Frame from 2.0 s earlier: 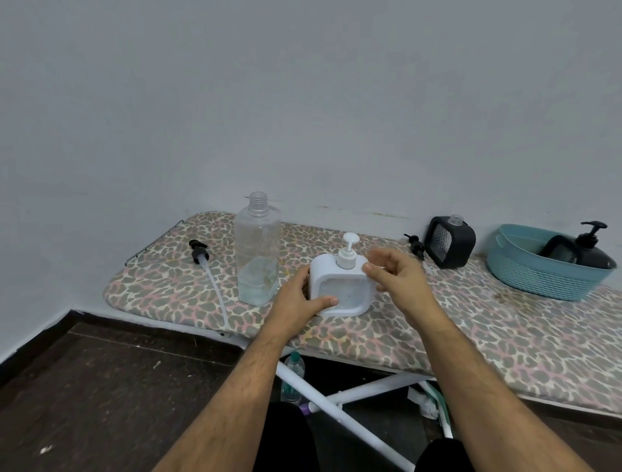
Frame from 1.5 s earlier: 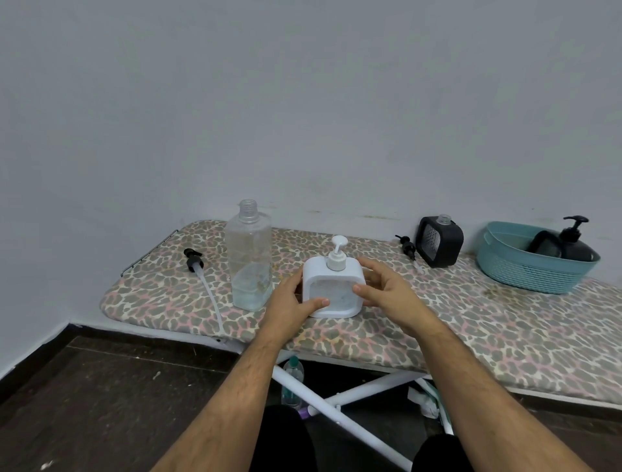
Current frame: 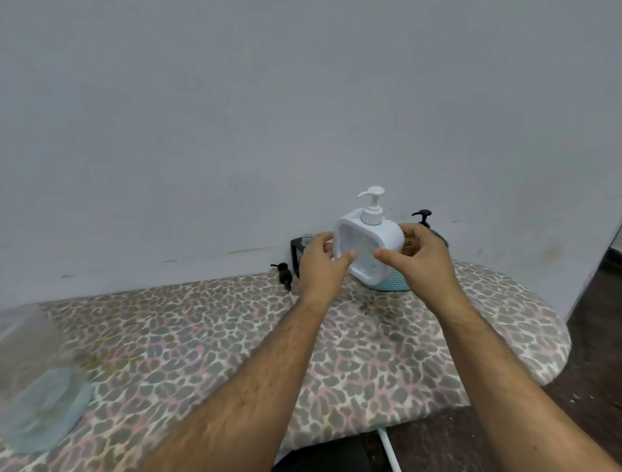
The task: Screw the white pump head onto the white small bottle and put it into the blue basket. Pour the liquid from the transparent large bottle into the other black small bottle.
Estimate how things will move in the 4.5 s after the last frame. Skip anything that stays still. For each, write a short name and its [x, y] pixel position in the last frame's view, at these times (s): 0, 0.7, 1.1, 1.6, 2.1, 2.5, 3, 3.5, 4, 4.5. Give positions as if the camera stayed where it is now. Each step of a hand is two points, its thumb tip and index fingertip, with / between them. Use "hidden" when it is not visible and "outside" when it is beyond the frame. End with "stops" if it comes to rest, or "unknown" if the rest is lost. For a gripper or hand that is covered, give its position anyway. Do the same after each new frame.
small white pump bottle: [368, 246] [402, 235] [399, 245] [399, 249] [402, 248] [394, 245] stops
small black bottle with clear window: [301, 253] [301, 253] [301, 253] [301, 253] [301, 253] [301, 253] [301, 253] [301, 253] [311, 262] [303, 280]
left hand: [354, 250]/[339, 235] [399, 226]/[396, 229] [395, 243]/[392, 243] [396, 247]/[392, 248] [400, 232]/[391, 231] [353, 258]/[348, 249] [270, 308]/[264, 294] [276, 279]/[269, 267] [295, 249]/[288, 241] [287, 273]/[272, 253]
right hand: [375, 251]/[389, 229] [392, 238]/[413, 226] [390, 251]/[410, 250] [411, 247]/[416, 254] [425, 244]/[416, 248] [391, 255]/[390, 255] [305, 309]/[308, 303] [308, 286]/[327, 268] [303, 272]/[320, 254] [307, 295]/[316, 272]

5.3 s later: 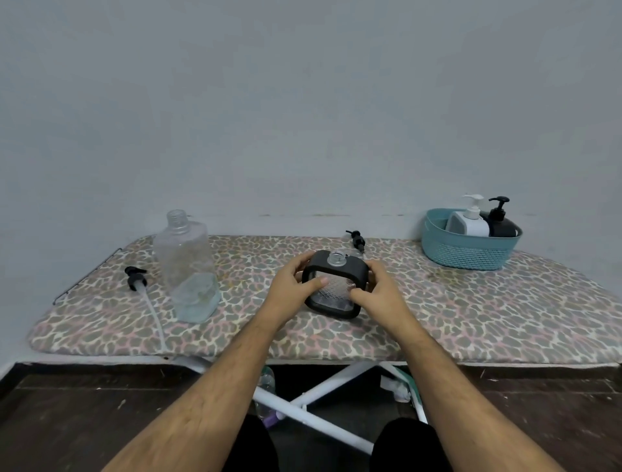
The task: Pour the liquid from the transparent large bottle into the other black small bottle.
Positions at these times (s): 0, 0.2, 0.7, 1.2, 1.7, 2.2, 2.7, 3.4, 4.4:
small black bottle with clear window: [335, 284] [334, 284] [330, 285] [313, 281] [314, 280] [329, 281] [335, 280] stops
large transparent bottle: [187, 269] [187, 269] [187, 269] [187, 269] [187, 263] [229, 260] [268, 266] [269, 259] [273, 248]
left hand: [325, 280]/[313, 254] [325, 281]/[313, 253] [308, 280]/[295, 259] [214, 266]/[197, 257] [216, 270]/[170, 253] [241, 268]/[219, 246] [263, 284]/[265, 248] [264, 284]/[280, 245] [246, 266]/[281, 234]
right hand: [348, 293]/[351, 267] [345, 297]/[350, 269] [324, 289]/[347, 273] [304, 287]/[325, 273] [305, 293]/[332, 267] [322, 293]/[347, 265] [329, 296]/[351, 277] stops

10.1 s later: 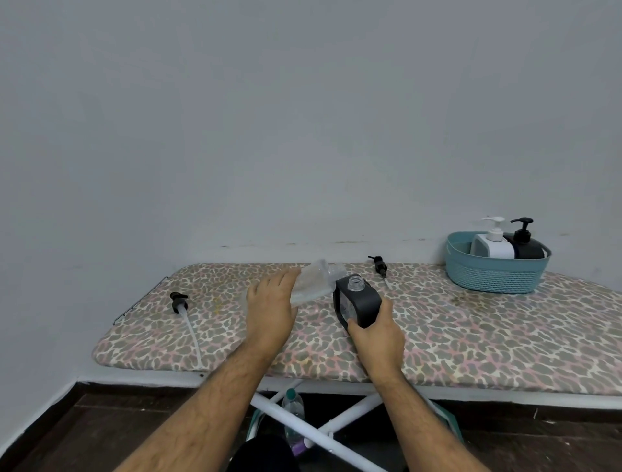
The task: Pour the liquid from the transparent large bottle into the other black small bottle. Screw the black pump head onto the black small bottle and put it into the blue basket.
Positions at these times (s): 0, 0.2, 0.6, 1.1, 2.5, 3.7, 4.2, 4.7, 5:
large transparent bottle: [295, 287] [295, 286] [263, 279] [251, 283] stops
black pump head with short tube: [380, 267] [380, 267] [380, 267] [380, 267] [380, 267] [378, 267] [373, 253] [354, 210] [347, 236]
left hand: [294, 307]/[297, 272] [298, 298]/[291, 277] [279, 291]/[254, 273] [270, 292]/[243, 273] [341, 312]/[327, 284] [346, 313]/[331, 288] [349, 306]/[333, 284] [346, 302]/[333, 283] [346, 301]/[333, 283]
right hand: [352, 319]/[371, 303] [351, 320]/[370, 304] [351, 319]/[371, 304] [350, 318]/[370, 305] [359, 327]/[363, 283] [373, 265]/[382, 271] [368, 250]/[369, 254] [353, 210]/[354, 204] [346, 237]/[347, 231]

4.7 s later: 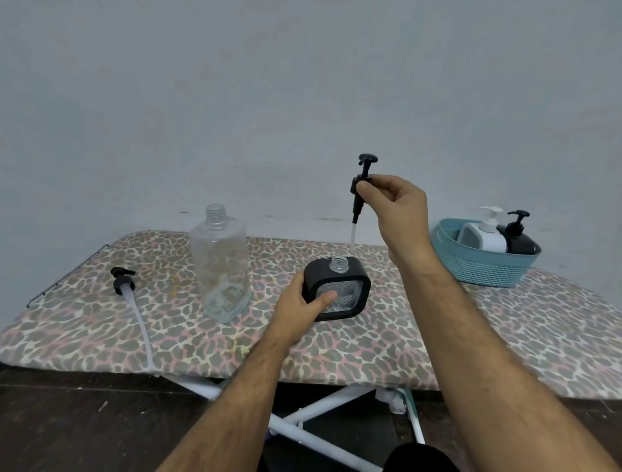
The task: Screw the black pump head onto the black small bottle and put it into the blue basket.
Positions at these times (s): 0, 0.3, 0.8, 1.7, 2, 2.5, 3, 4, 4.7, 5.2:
black pump head with short tube: [361, 186] [345, 217] [338, 252] stops
left hand: [335, 293]/[320, 270] [336, 292]/[320, 270] [336, 293]/[321, 270] [323, 280]/[310, 264] stops
right hand: [360, 186]/[361, 179] [345, 218]/[346, 211] [338, 257]/[339, 249] [341, 259]/[351, 216] [338, 257]/[351, 215] [335, 264]/[355, 215] [334, 263]/[347, 219] [337, 265]/[341, 216] [335, 266]/[349, 220] [334, 267]/[347, 238]

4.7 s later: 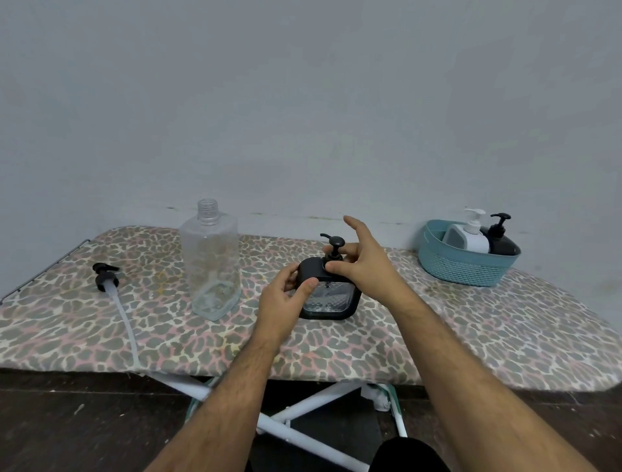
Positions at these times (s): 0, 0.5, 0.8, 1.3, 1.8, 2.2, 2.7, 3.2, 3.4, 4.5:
small black bottle with clear window: [328, 288] [326, 289] [325, 289] [325, 290] [328, 289] [341, 284] [423, 232] [460, 213] [460, 221] [451, 237]
black pump head with short tube: [334, 253] [334, 253] [335, 253] [335, 253] [334, 253] [346, 248] [430, 195] [467, 180] [465, 190] [453, 216]
left hand: [313, 277]/[303, 264] [314, 278]/[302, 264] [315, 279]/[303, 265] [317, 280]/[304, 268] [315, 277]/[300, 261] [323, 268]/[315, 256] [401, 207]/[405, 208] [442, 190]/[437, 192] [444, 197]/[441, 200] [445, 225]/[444, 220]
right hand: [326, 264]/[341, 218] [325, 264]/[339, 236] [324, 262]/[338, 239] [323, 260]/[340, 239] [345, 271]/[354, 250] [361, 291]/[363, 268] [431, 237]/[447, 226] [459, 213]/[481, 208] [456, 220]/[479, 216] [459, 240]/[461, 230]

